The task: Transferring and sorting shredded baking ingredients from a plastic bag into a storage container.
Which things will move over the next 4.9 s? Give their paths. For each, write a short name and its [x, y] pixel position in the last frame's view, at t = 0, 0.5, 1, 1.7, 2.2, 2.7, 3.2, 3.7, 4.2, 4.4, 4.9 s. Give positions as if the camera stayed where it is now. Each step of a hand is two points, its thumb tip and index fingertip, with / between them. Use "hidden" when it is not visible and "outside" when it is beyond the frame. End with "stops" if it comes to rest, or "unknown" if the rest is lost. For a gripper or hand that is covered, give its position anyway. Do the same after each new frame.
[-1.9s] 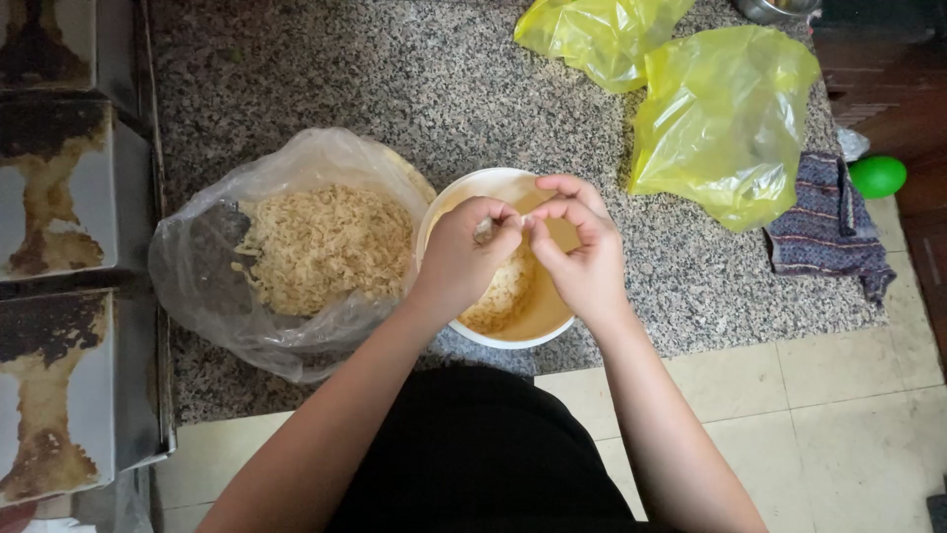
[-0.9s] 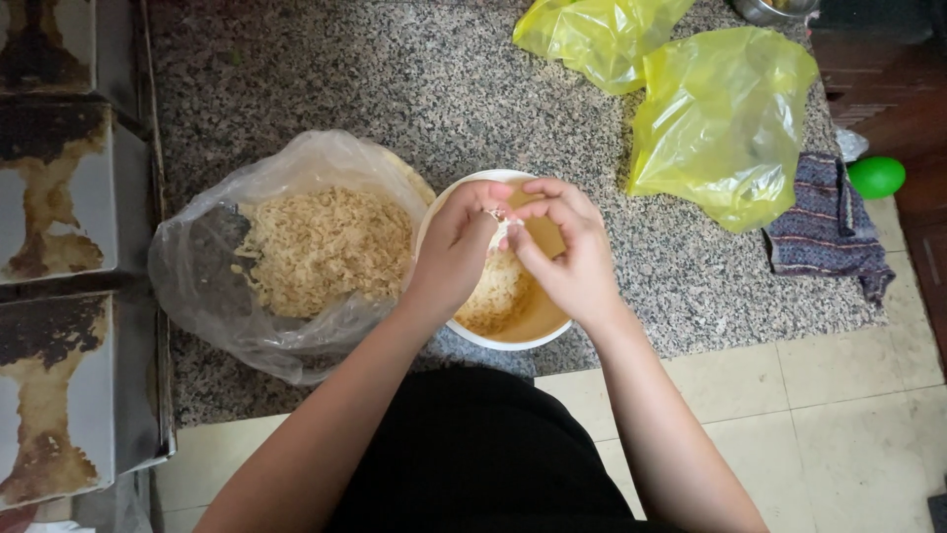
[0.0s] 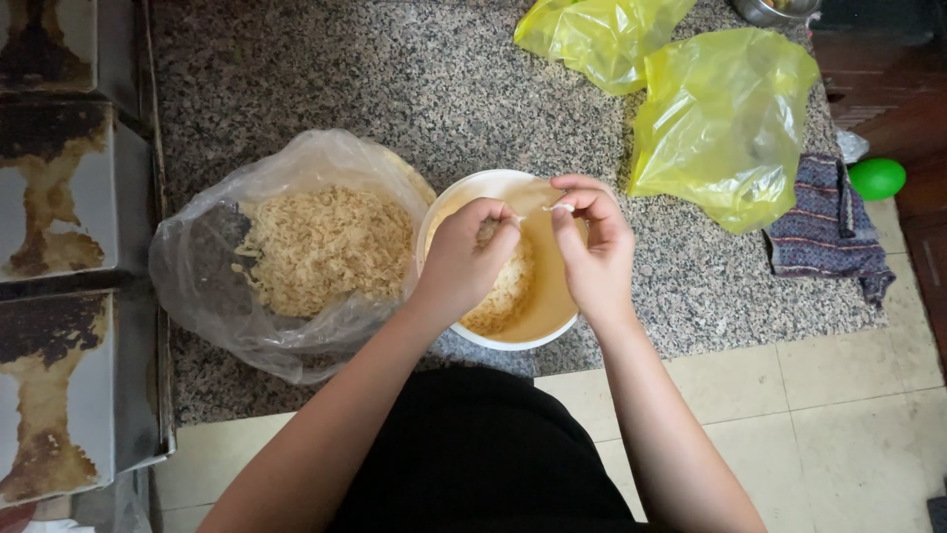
left hand: [516, 230]/[519, 228] [476, 192]/[485, 187] [488, 232]/[487, 180] [492, 228]/[503, 194] [530, 228]/[524, 223] [532, 236]/[527, 215] [530, 232]/[526, 228] [525, 225]/[522, 221] [522, 226]/[517, 224] [514, 224]/[508, 221] [511, 213]/[521, 209]
right hand: [557, 208]/[555, 210] [516, 228]/[517, 215] [541, 218]/[540, 213] [547, 213]/[543, 215] [538, 213]/[536, 213] [545, 206]/[539, 214] [550, 200]/[535, 187] [533, 221]/[533, 216] [530, 221]/[531, 217] [552, 212]/[552, 210] [559, 210]/[572, 178]

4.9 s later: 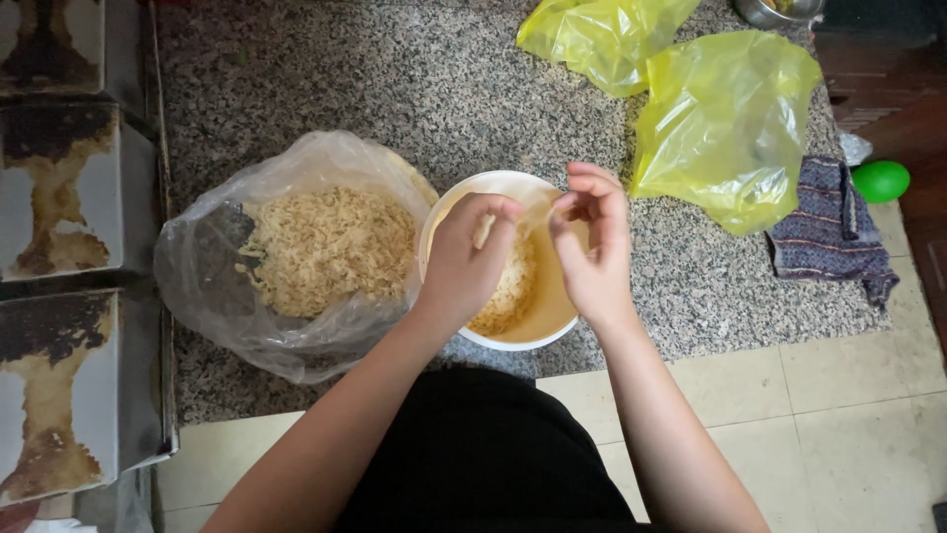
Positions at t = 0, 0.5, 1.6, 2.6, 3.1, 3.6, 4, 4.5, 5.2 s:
clump of pale shredded meat: [487, 230] [495, 230] [515, 227] [511, 219] [507, 222] [507, 219] [499, 227] stops
left hand: [510, 217]/[520, 214] [467, 184]/[489, 186] [517, 231]/[515, 203] [500, 229]/[504, 200] [497, 226]/[499, 197] [517, 221]/[516, 216] [522, 223]/[518, 222] [519, 233]/[517, 227] [514, 228]/[513, 223]
right hand: [558, 214]/[570, 182] [505, 224]/[510, 206] [533, 216]/[533, 216] [551, 204]/[551, 210] [523, 231]/[520, 219] [540, 216]/[541, 215] [531, 225]/[532, 220] [541, 217]/[540, 221] [529, 224]/[529, 221]

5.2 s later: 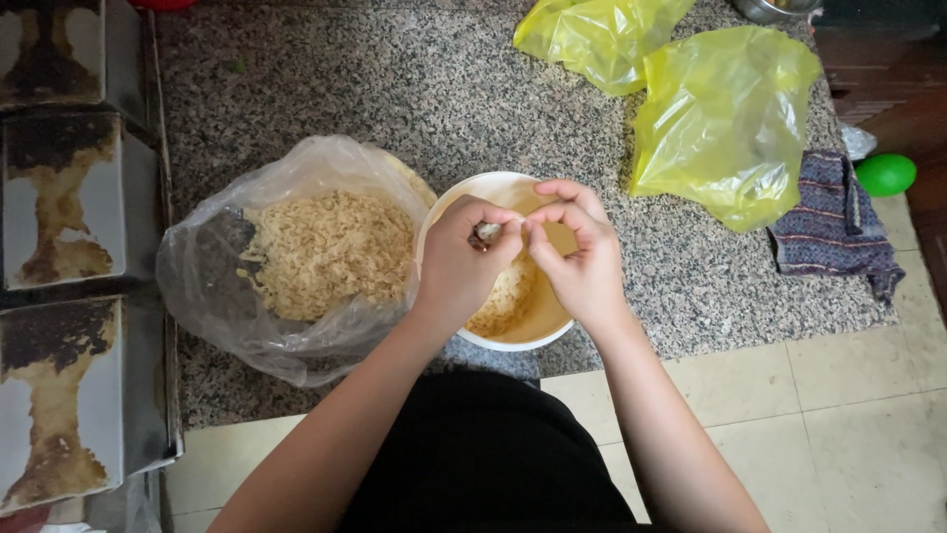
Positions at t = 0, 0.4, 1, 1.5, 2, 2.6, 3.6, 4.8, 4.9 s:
clump of pale shredded meat: [494, 230] [501, 220] [497, 220] [505, 220] [502, 222] [507, 225] [515, 217] [513, 213] [509, 220]
left hand: [515, 228]/[514, 224] [501, 224]/[511, 209] [490, 222]/[503, 200] [505, 225]/[504, 208] [508, 231]/[509, 212] [501, 231]/[508, 208] [508, 222]/[500, 196] [517, 229]/[505, 195] [517, 231]/[508, 197]
right hand: [530, 224]/[530, 221] [553, 217]/[553, 196] [542, 212]/[537, 215] [539, 213]/[537, 213] [527, 220]/[532, 208] [531, 223]/[528, 224] [533, 217]/[535, 222] [541, 213]/[541, 215] [525, 223]/[528, 220]

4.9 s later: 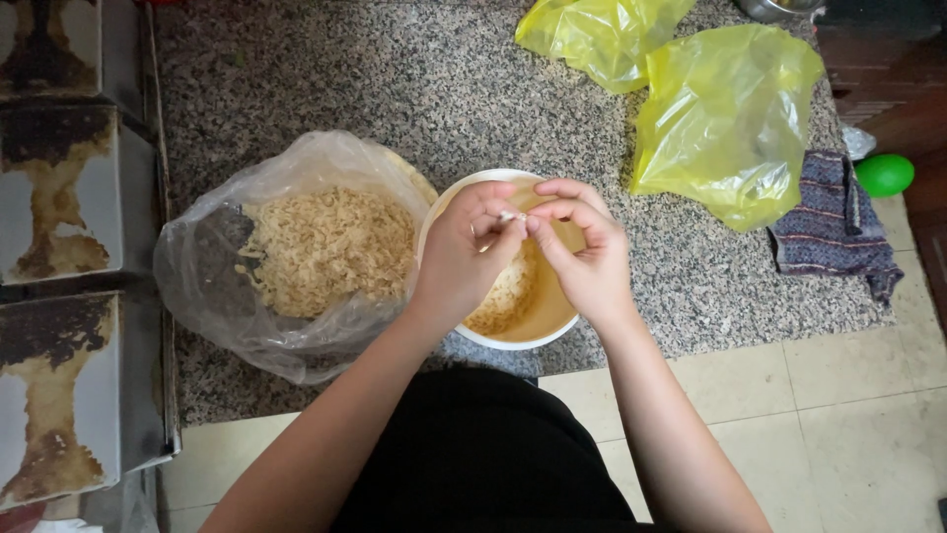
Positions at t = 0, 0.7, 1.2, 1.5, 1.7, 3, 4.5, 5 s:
left hand: [520, 228]/[512, 192] [515, 226]/[507, 190] [512, 225]/[505, 190] [512, 223]/[503, 186] [508, 219]/[504, 178] [499, 224]/[493, 159] [517, 226]/[518, 205] [513, 227]/[508, 192]
right hand: [529, 220]/[533, 217] [543, 218]/[544, 218] [547, 217]/[546, 216] [554, 213]/[554, 212] [537, 220]/[543, 207] [514, 239]/[518, 220] [535, 221]/[534, 225] [540, 223]/[542, 207]

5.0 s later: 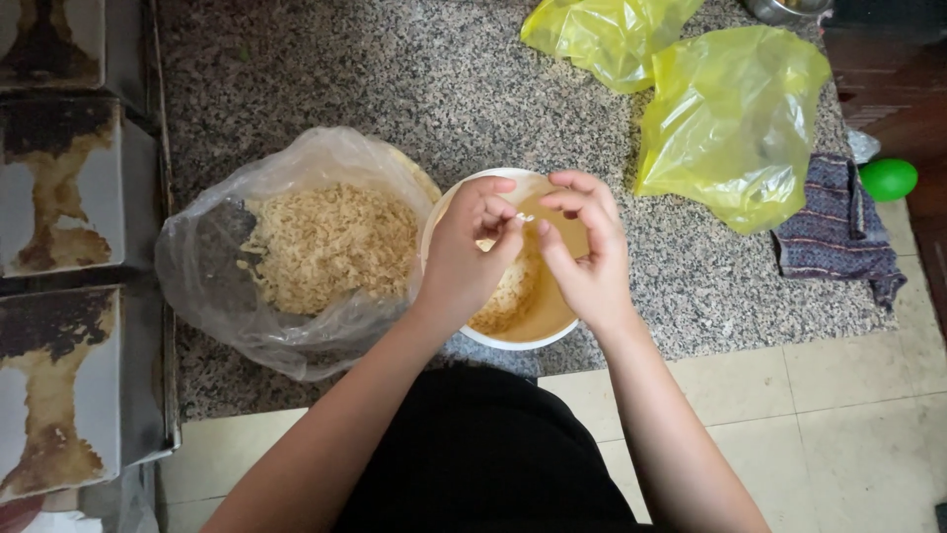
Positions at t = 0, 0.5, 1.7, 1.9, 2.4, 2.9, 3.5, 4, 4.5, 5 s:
clump of pale shredded meat: [522, 218] [522, 219] [523, 223] [527, 222] [522, 219] [517, 216] [522, 219] [525, 221] [549, 196] hidden
left hand: [515, 223]/[511, 188] [518, 226]/[506, 182] [516, 235]/[500, 187] [513, 238]/[495, 186] [516, 214]/[495, 174] [510, 225]/[494, 171] [509, 231]/[491, 165] [513, 235]/[497, 170] [498, 229]/[485, 172] [502, 180]/[504, 139]
right hand: [542, 219]/[544, 204] [529, 223]/[530, 218] [529, 230]/[531, 224] [543, 220]/[542, 217] [551, 216]/[552, 197] [523, 226]/[531, 218] [541, 222]/[544, 218] [537, 224]/[540, 222] [561, 198]/[560, 200] [573, 150]/[543, 153]

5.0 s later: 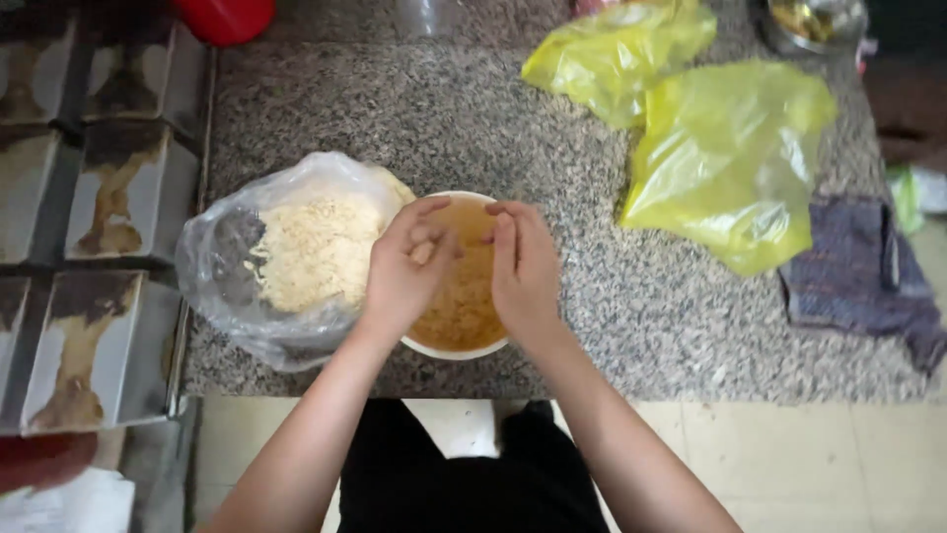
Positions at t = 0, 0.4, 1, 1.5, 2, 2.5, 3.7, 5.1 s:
left hand: [452, 239]/[449, 201] [532, 227]/[535, 187] [635, 242]/[643, 195] [407, 257]/[420, 259] [416, 262]/[411, 266] [591, 243]/[586, 228] [594, 238]/[592, 239] [596, 242]/[592, 239]
right hand: [512, 213]/[486, 213] [581, 211]/[568, 200] [663, 222]/[658, 207] [739, 262]/[728, 258] [744, 259]/[734, 254] [618, 251]/[606, 243] [611, 247]/[604, 252] [606, 242]/[606, 243]

